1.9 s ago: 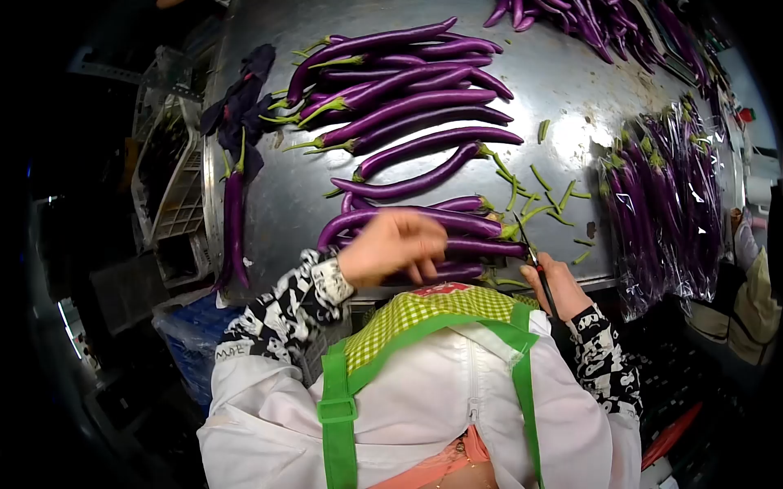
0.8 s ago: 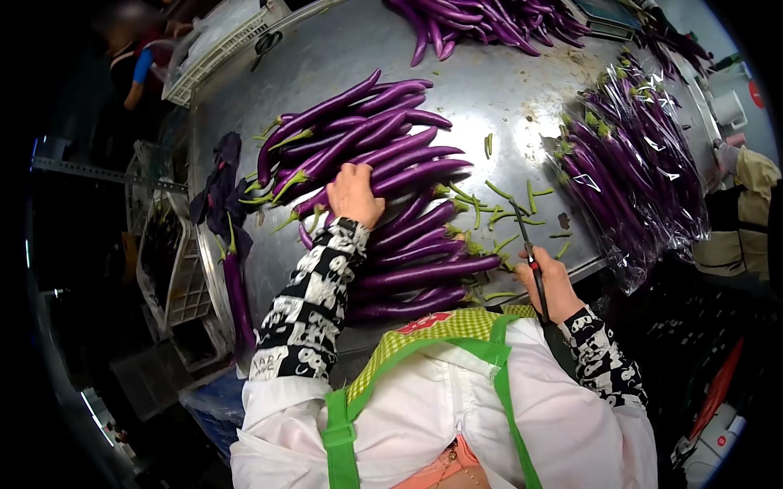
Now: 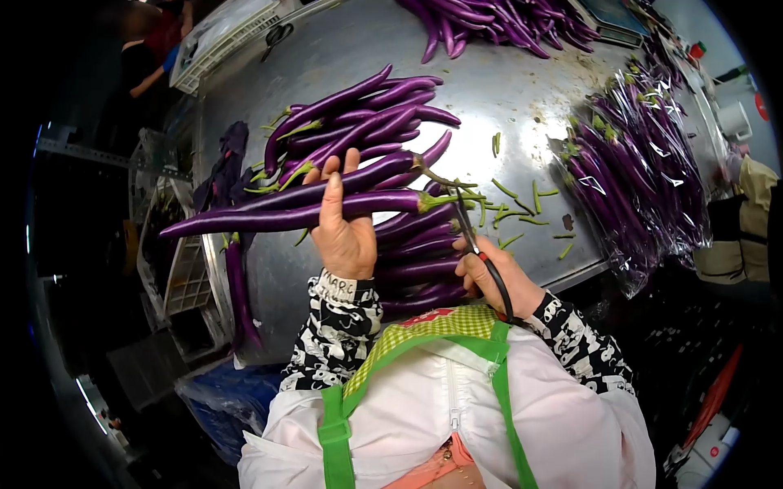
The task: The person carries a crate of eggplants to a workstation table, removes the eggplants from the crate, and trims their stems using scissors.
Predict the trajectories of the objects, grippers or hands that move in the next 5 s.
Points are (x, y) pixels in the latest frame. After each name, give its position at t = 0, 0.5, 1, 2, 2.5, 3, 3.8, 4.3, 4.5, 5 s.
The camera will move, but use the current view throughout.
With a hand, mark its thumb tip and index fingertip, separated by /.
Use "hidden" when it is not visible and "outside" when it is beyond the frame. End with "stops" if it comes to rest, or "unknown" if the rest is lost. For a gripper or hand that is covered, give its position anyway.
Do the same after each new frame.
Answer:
red and black scissors: (480, 253) (481, 257) (497, 261) (569, 214) stops
pair of long purple eggplants: (312, 204) (330, 203) (321, 206) (387, 227) (398, 189) hidden hidden hidden hidden hidden
bunch of trimmed purple eggplants: (416, 263) (416, 263) (416, 263) (416, 263) (408, 265) (405, 236) (455, 191) outside (497, 6) outside
left hand: (330, 178)/(319, 167) (352, 177)/(340, 166) (373, 177)/(351, 156) (389, 209)/(410, 206) (386, 215)/(382, 168) (383, 230)/(369, 185) (435, 242)/(430, 192) outside outside (395, 61)/(378, 41)
right hand: (461, 257)/(456, 250) (463, 262)/(464, 250) (508, 229)/(468, 261) (558, 240)/(565, 227) (440, 307)/(432, 313) (405, 266)/(410, 257) (455, 235)/(474, 188) outside outside outside

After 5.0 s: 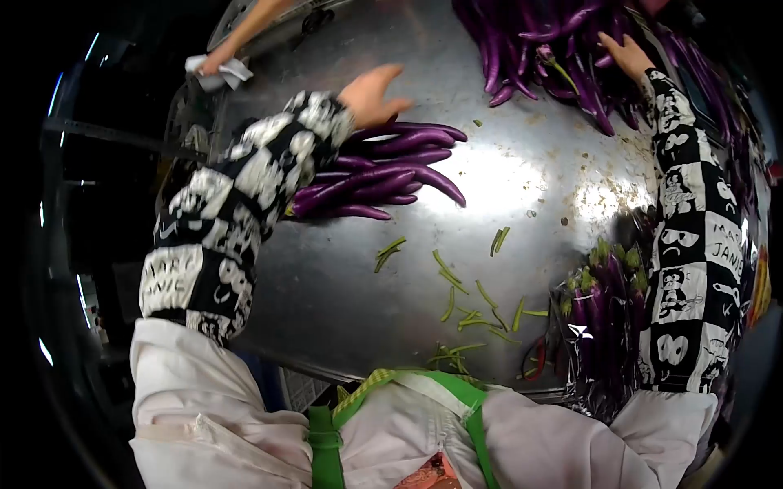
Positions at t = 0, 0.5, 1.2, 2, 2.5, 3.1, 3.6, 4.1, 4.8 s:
long light purple eggplant: (585, 88) (553, 101) (435, 159) (340, 294) (332, 296) stops
short-stemmed purple eggplant: hidden hidden hidden hidden hidden hidden outside outside (321, 290)
left hand: (409, 101)/(398, 67) (368, 193)/(364, 147) (381, 228)/(340, 154) (345, 307)/(341, 279) (352, 217)/(322, 169) (356, 218)/(332, 182) (355, 219)/(332, 182) (352, 215)/(330, 180) (361, 259)/(398, 239)
right hand: (596, 33)/(617, 34) (558, 67)/(573, 63) (404, 299)/(400, 320) (505, 369)/(541, 353) (533, 334)/(559, 318) outside (516, 14)/(544, 16) (419, 116)/(453, 112) (380, 371)/(372, 305)

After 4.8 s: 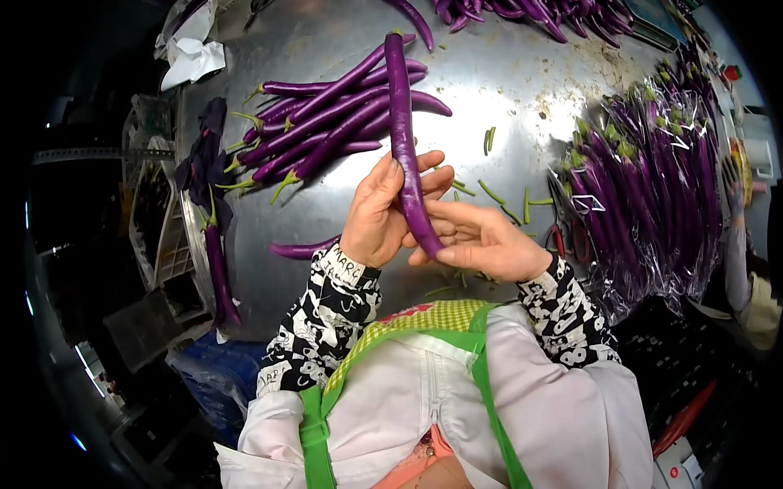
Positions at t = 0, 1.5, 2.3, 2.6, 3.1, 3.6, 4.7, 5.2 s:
red and black scissors: (557, 232) (557, 232) (557, 232) (557, 232) (557, 232) (537, 226) (498, 249) (447, 255)
long light purple eggplant: (333, 249) (333, 249) (333, 249) (345, 236) (353, 236) (353, 223) (348, 212) (356, 234)
short-stemmed purple eggplant: (404, 147) (353, 194) (245, 263) stops
left hand: (393, 160)/(417, 141) (348, 258)/(355, 233) (235, 279)/(208, 269) (335, 247)/(327, 219) (347, 249)/(342, 234) (337, 246)/(344, 231) (323, 246)/(324, 224) (332, 258)/(336, 237)
right hand: (440, 257)/(412, 201) (377, 300)/(373, 296) (507, 241)/(523, 220) (517, 243)/(534, 224) (541, 243)/(562, 222) (532, 251)/(553, 228) (479, 271)/(480, 248) (436, 261)/(434, 252)

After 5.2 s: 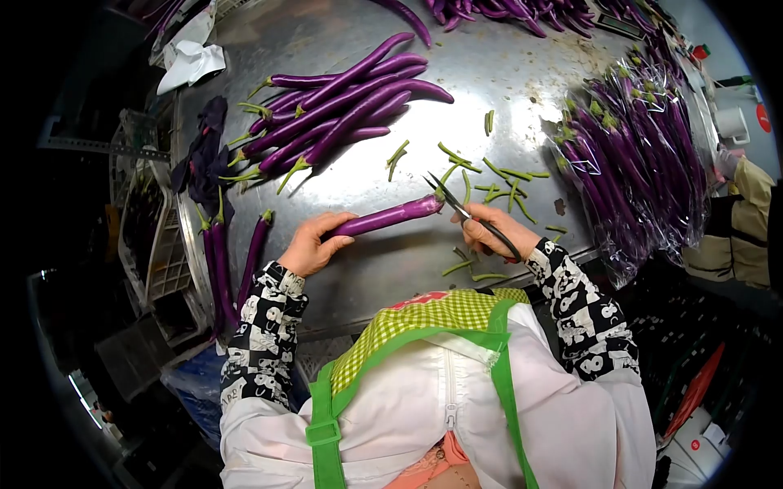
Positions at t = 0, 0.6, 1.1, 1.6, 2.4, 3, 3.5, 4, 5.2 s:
red and black scissors: (471, 220) (496, 241) (495, 238) (493, 239) (423, 175) (497, 251) (479, 252) (329, 287) (472, 234)
long light purple eggplant: (367, 224) (379, 235) stops
long dark purple eggplant: (336, 125) (336, 125) (338, 100) (158, 239) (294, 223) (356, 245) (344, 249) (304, 300) (234, 262)
pair of curved purple eggplants: hidden hidden hidden (348, 155) (348, 155) (348, 155) (348, 155) (348, 155) (373, 113)
left hand: (351, 240)/(354, 218) (372, 213)/(376, 192) (290, 146)/(285, 128) (161, 223)/(169, 223) (359, 174)/(362, 181) (271, 241)/(291, 224) (265, 258)/(285, 242) (300, 313)/(301, 271) (363, 134)/(350, 125)
right hand: (463, 223)/(456, 221) (491, 244)/(492, 260) (484, 242)/(494, 255) (484, 241)/(488, 252) (373, 196)/(399, 123) (469, 260)/(475, 241) (457, 254)/(453, 230) (354, 293)/(317, 278) (459, 252)/(467, 219)

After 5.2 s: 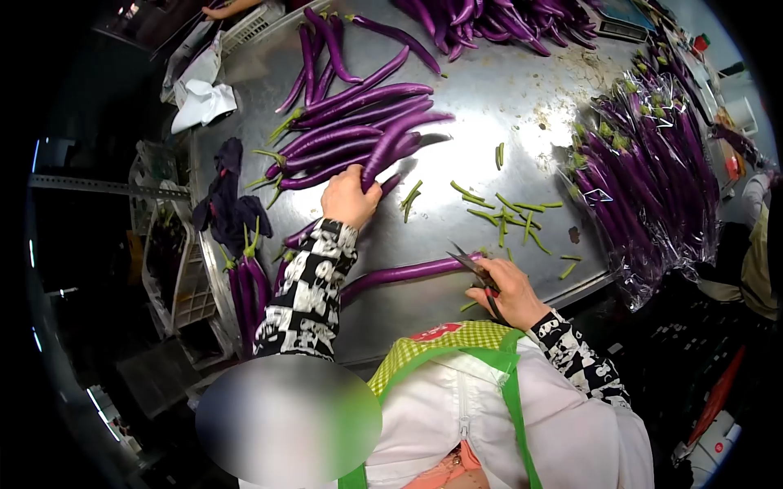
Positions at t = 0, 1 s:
red and black scissors: (482, 278) (456, 270)
pair of curved purple eggplants: (382, 159) (322, 247)
left hand: (374, 181)/(360, 171) (325, 256)/(306, 226)
right hand: (471, 294)/(478, 263) (439, 273)/(430, 265)

